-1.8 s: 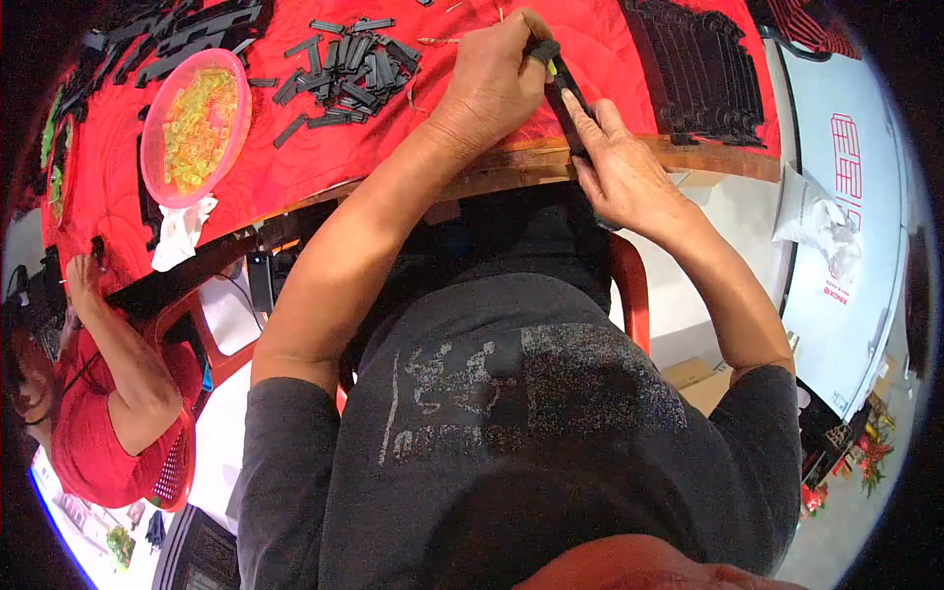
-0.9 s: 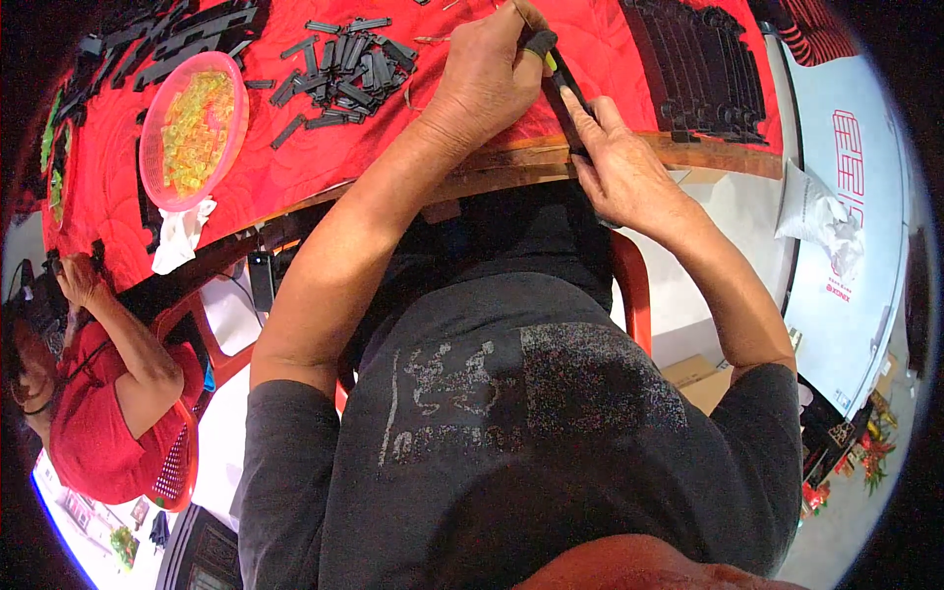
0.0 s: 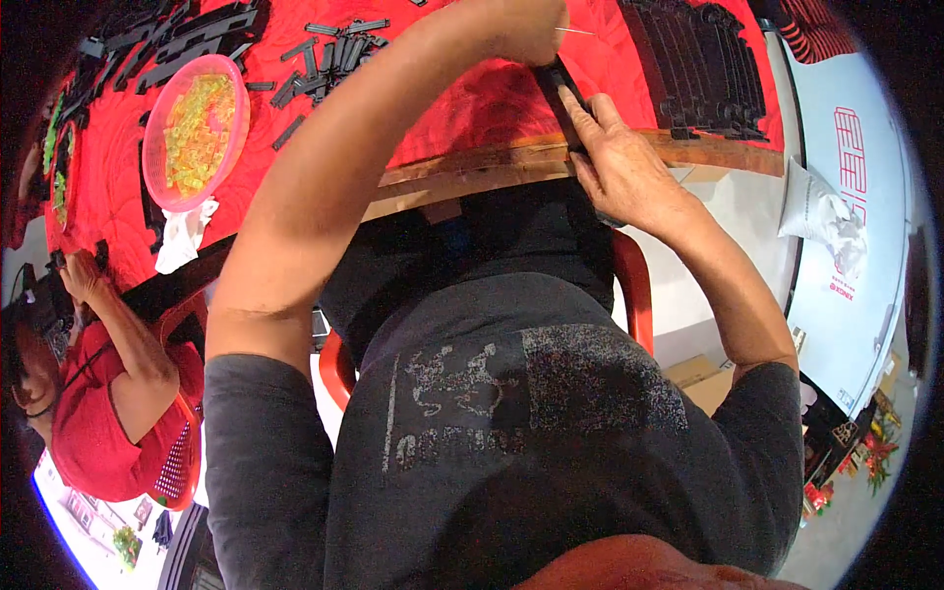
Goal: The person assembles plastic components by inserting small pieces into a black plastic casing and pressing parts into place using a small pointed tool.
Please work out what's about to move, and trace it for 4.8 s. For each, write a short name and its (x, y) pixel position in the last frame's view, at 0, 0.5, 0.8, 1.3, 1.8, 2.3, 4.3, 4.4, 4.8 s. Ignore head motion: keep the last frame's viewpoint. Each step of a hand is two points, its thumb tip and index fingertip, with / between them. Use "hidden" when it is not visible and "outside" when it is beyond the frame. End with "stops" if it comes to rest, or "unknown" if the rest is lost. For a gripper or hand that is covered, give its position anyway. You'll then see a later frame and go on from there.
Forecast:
yellow-handled pointed tool: (561, 29) (574, 39) (571, 37) (571, 37) (581, 45) (582, 45) (533, 38) stops
left hand: (534, 37)/(527, 39) (536, 49)/(527, 45) (535, 50)/(530, 49) (529, 52)/(519, 48) (544, 60)/(535, 51) (545, 58)/(536, 48) (518, 43)/(533, 44) stops

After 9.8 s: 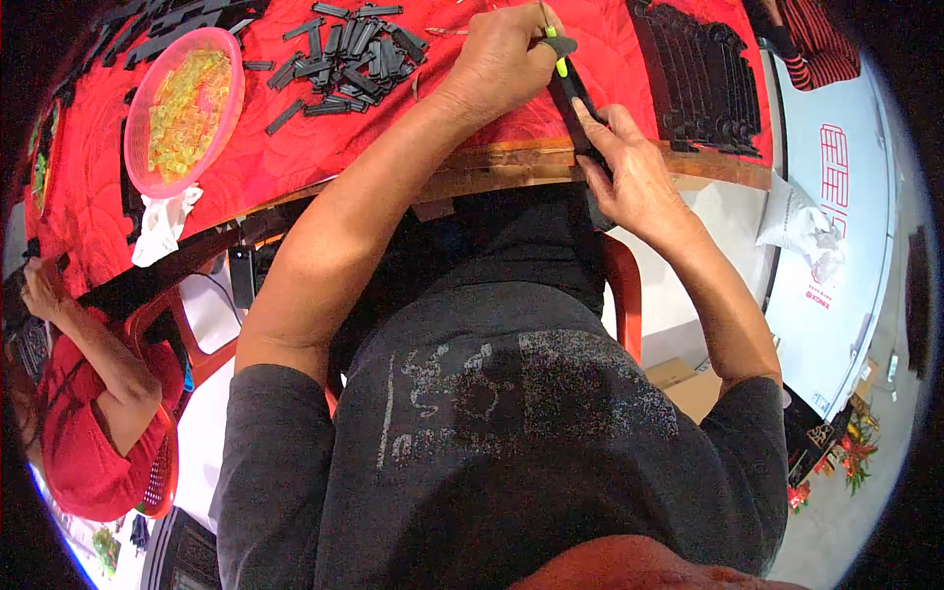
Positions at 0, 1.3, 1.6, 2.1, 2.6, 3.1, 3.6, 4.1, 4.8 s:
long black plastic casing: (578, 118) (579, 118) (578, 118) (577, 114) (577, 114) (576, 113) (575, 111) (573, 104) (563, 92)
yellow-handled pointed tool: (555, 44) (559, 45) (560, 44) (560, 43) (556, 43) (555, 43) (561, 44) (466, 28) (475, 48)
left hand: (558, 43)/(556, 41) (555, 41)/(560, 43) (558, 39)/(562, 44) (557, 39)/(559, 41) (554, 41)/(554, 41) (554, 43)/(555, 42) (565, 53)/(569, 49) (475, 39)/(459, 23) (554, 71)/(527, 62)
right hand: (588, 158)/(578, 102) (587, 156)/(578, 96) (588, 156)/(577, 96) (586, 157)/(576, 93) (586, 155)/(576, 89) (586, 154)/(577, 90) (586, 155)/(576, 89) (581, 148)/(575, 86) (566, 148)/(569, 96)

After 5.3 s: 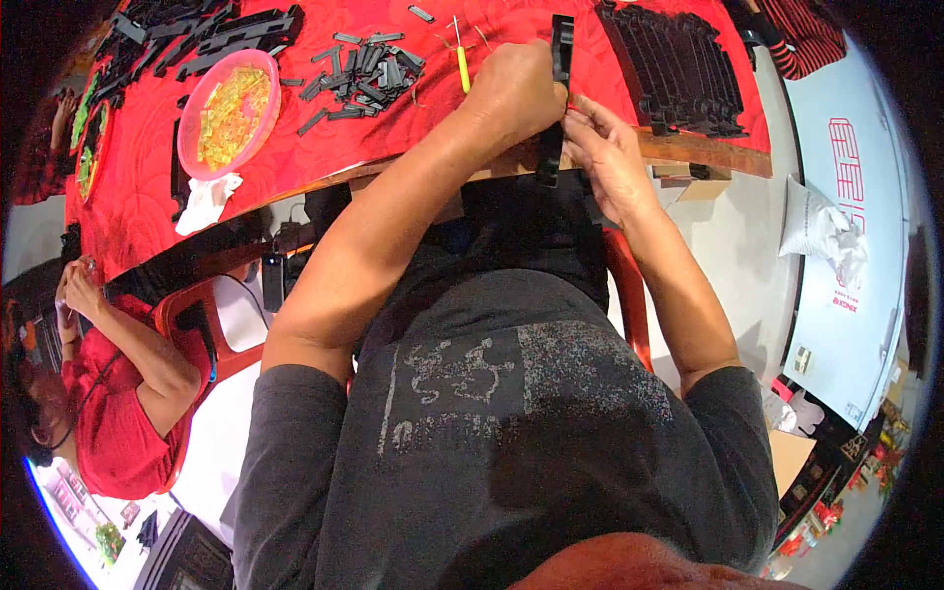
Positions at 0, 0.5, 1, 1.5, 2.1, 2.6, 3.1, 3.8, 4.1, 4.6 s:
left hand: (550, 82)/(532, 70) (549, 118)/(540, 90) (549, 128)/(549, 95) (542, 157)/(567, 104) (530, 175)/(550, 122) (544, 189)/(550, 123) (546, 188)/(551, 116) (546, 175)/(568, 97) (549, 178)/(573, 96) (551, 181)/(573, 81)
right hand: (561, 115)/(571, 92) (568, 110)/(559, 94) (589, 91)/(572, 92) (583, 89)/(572, 84) (567, 100)/(554, 97) (564, 106)/(553, 100) (566, 110)/(553, 97) (573, 101)/(556, 90) stops

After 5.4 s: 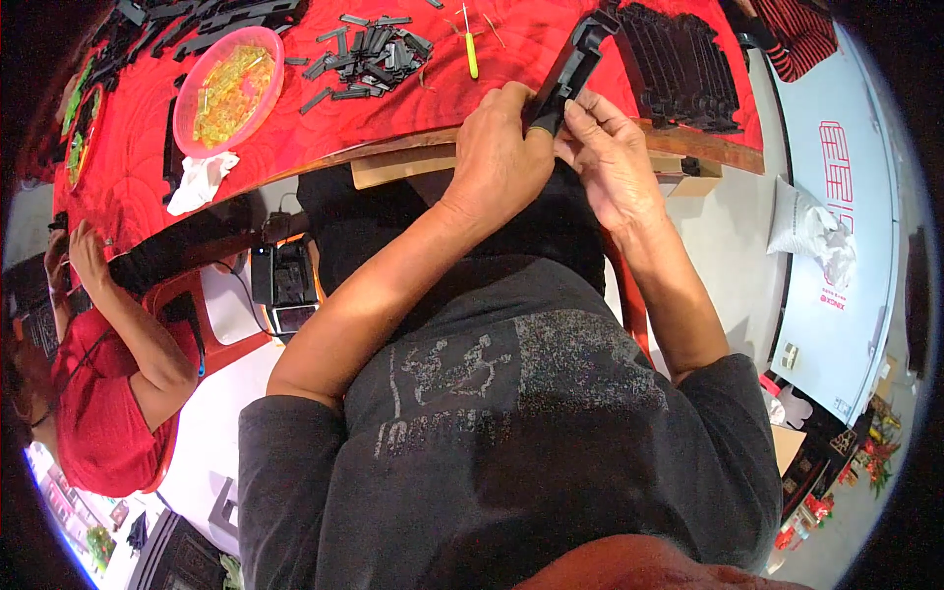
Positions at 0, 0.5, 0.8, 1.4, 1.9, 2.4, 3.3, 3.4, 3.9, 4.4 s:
long black plastic casing: (559, 91) (568, 107) (569, 106) (568, 106) (571, 110) (578, 119) (574, 115) (573, 116) (572, 118) (585, 104)
left hand: (528, 121)/(525, 99) (540, 141)/(538, 126) (554, 134)/(551, 123) (557, 120)/(552, 128) (557, 135)/(556, 118) (545, 152)/(551, 128) (547, 141)/(549, 120) (549, 141)/(551, 122) (555, 142)/(553, 138) (577, 120)/(568, 135)
right hand: (575, 102)/(554, 98) (612, 64)/(574, 60) (610, 67)/(574, 67) (600, 70)/(557, 70) (609, 70)/(571, 77) (621, 73)/(584, 74) (615, 74)/(575, 73) (611, 74)/(570, 76) (609, 82)/(566, 86) (620, 67)/(577, 72)

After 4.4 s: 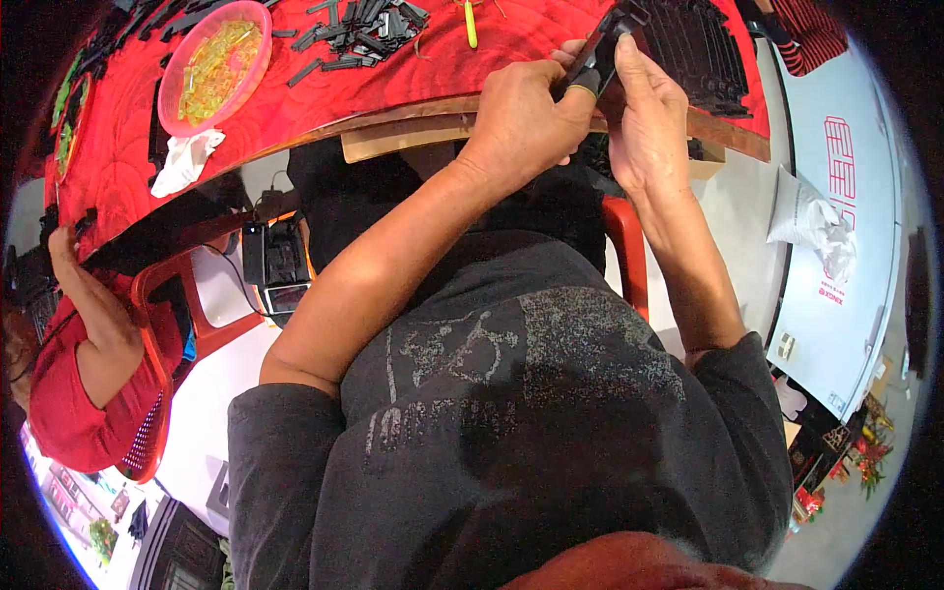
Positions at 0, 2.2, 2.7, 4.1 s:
long black plastic casing: (588, 77) (594, 61) (585, 55) (554, 55)
yellow-handled pointed tool: (470, 21) hidden hidden outside
left hand: (580, 92)/(570, 108) (573, 141)/(553, 61) (571, 147)/(554, 67) outside
right hand: (628, 40)/(581, 44) (620, 62)/(582, 40) (581, 74)/(564, 59) (560, 59)/(564, 47)

